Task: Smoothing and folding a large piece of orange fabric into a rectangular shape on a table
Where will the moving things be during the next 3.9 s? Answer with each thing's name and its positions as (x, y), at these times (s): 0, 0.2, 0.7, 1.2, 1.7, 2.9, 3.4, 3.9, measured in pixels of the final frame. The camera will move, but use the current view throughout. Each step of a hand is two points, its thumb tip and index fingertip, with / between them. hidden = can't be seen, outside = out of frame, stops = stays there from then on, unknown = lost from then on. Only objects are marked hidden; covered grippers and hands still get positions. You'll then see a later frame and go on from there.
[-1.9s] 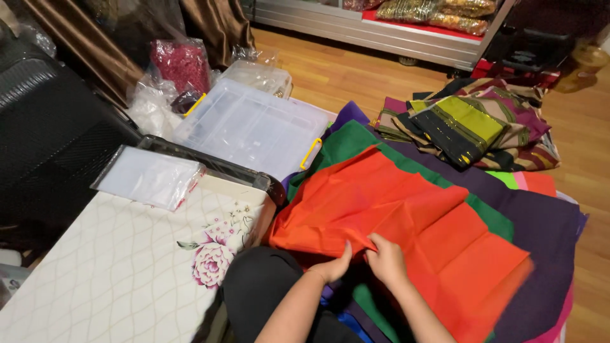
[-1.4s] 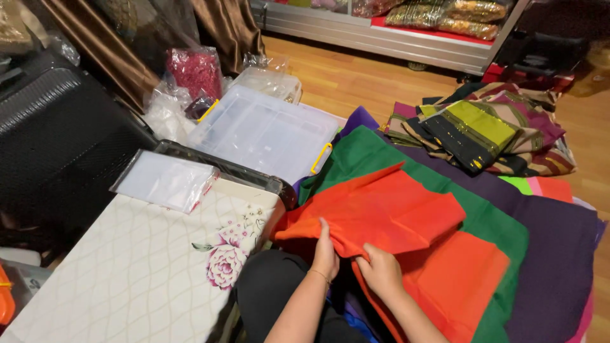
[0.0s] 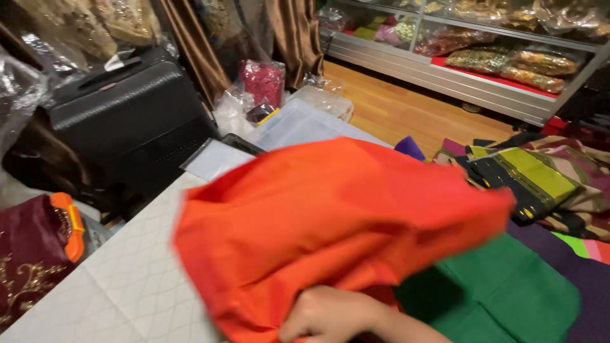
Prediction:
large orange fabric: (319, 224) (207, 233) (78, 295) (97, 331) outside outside outside outside
right hand: outside/(309, 335) (237, 330)/(246, 317) (116, 325)/(111, 324) outside outside (264, 257)/(254, 252) (309, 249)/(319, 239) (112, 328)/(78, 314)

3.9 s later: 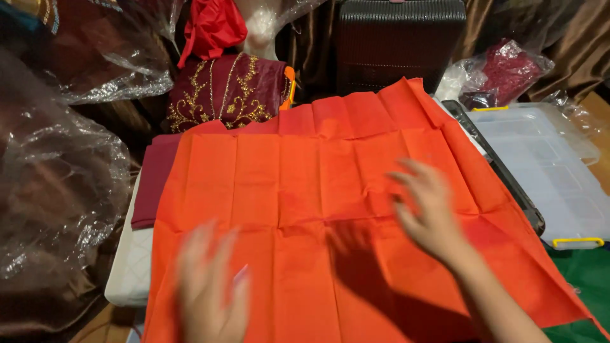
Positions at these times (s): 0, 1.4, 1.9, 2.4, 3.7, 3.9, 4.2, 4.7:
large orange fabric: (329, 224) (336, 201) (325, 187) (319, 179) (326, 186) (326, 187) (325, 196) (337, 197)
left hand: (266, 255)/(263, 214) (303, 230)/(288, 208) (305, 232)/(287, 204) (308, 235)/(290, 207) (308, 233)/(290, 203) (306, 233)/(289, 204) (327, 233)/(328, 209) (338, 254)/(336, 226)
right hand: (398, 202)/(391, 175) (303, 158)/(305, 142) (257, 187)/(248, 175) (245, 167)/(238, 152) (299, 154)/(299, 137) (301, 163)/(301, 143) (329, 189)/(333, 165) (362, 155)/(366, 139)

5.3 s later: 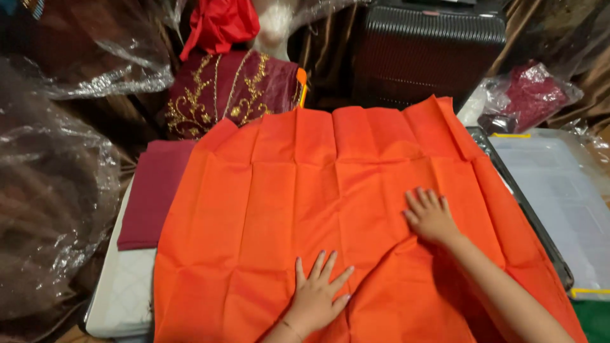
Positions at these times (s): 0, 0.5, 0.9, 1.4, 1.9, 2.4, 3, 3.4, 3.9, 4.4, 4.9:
large orange fabric: (353, 243) (349, 253) (348, 259) (355, 256) (352, 255) (354, 258) (354, 267) (359, 273) (351, 270) (351, 274) (356, 281)
left hand: (348, 298)/(350, 267) (347, 305)/(352, 276) (346, 303)/(351, 275) (349, 304)/(348, 271) (349, 303)/(348, 271) (349, 302)/(347, 270) (313, 306)/(313, 272) outside/(260, 316) outside outside outside
right hand: (408, 221)/(406, 203) (392, 260)/(380, 230) (391, 287)/(384, 258) (401, 291)/(398, 259) (404, 287)/(403, 255) (405, 287)/(406, 256) (436, 319)/(434, 279) outside/(434, 325) outside outside outside

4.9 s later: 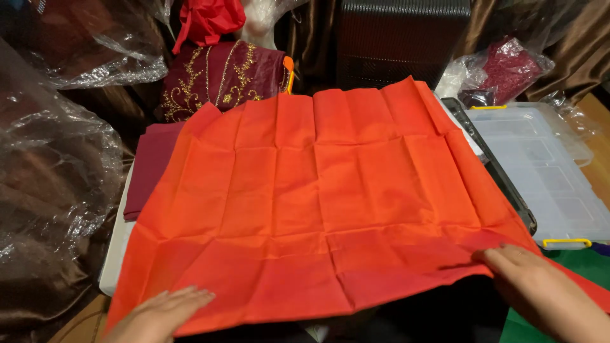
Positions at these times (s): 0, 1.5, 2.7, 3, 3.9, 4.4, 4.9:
large orange fabric: (329, 210) (324, 171) (321, 168) (319, 170) (319, 171) (315, 173) (313, 173)
left hand: (165, 335)/(206, 297) (189, 213)/(169, 206) (165, 224)/(164, 222) (146, 237)/(146, 238) (187, 246)/(177, 226) (265, 231)/(256, 203) (322, 242)/(309, 215)
right hand: (497, 283)/(479, 260) (396, 213)/(400, 193) (282, 262)/(269, 240) (271, 263)/(261, 233) (276, 266)/(260, 249) (362, 241)/(355, 222) (461, 207)/(464, 201)

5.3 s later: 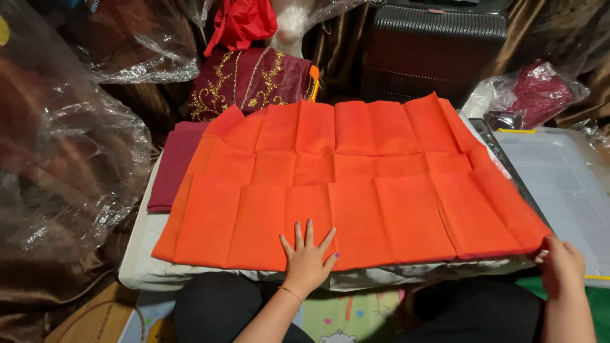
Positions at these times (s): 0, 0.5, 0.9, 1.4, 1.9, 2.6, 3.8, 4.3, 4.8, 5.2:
left hand: (337, 254)/(332, 228) (343, 270)/(348, 239) (347, 271)/(348, 240) (342, 266)/(341, 242) (344, 266)/(339, 248) (340, 273)/(344, 245) (324, 241)/(307, 213) (325, 242)/(316, 217) (330, 209)/(327, 193) (347, 175)/(338, 155)
right hand: (553, 235)/(547, 237) (531, 248)/(544, 250) (526, 249)/(548, 236) (346, 244)/(336, 224) (323, 216)/(334, 198) (327, 230)/(334, 213) (327, 209)/(332, 187) (326, 179)/(330, 160) (325, 145)/(329, 130) (329, 124)/(334, 114)

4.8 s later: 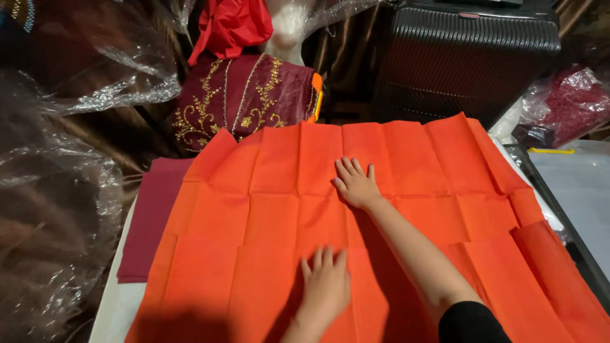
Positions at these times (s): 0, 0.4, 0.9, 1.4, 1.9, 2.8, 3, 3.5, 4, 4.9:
large orange fabric: (357, 238) (352, 227) (349, 210) (350, 213) (356, 246) (365, 279) (363, 278) (361, 276) (363, 275) (365, 281)
left hand: (346, 274)/(342, 252) (366, 226)/(353, 199) (364, 223)/(352, 196) (364, 224)/(352, 198) (350, 223)/(345, 212) (200, 283)/(198, 267) (248, 271)/(226, 253) (293, 268)/(267, 240) (228, 266)/(227, 255) (191, 190)/(195, 181)
right hand: (336, 181)/(340, 162) (340, 153)/(345, 139) (338, 127)/(344, 126) (347, 116)/(352, 113) (367, 173)/(367, 170) (349, 294)/(359, 291) (336, 279)/(342, 275) (305, 291)/(301, 265) (306, 292)/(302, 265) (308, 296)/(306, 268)

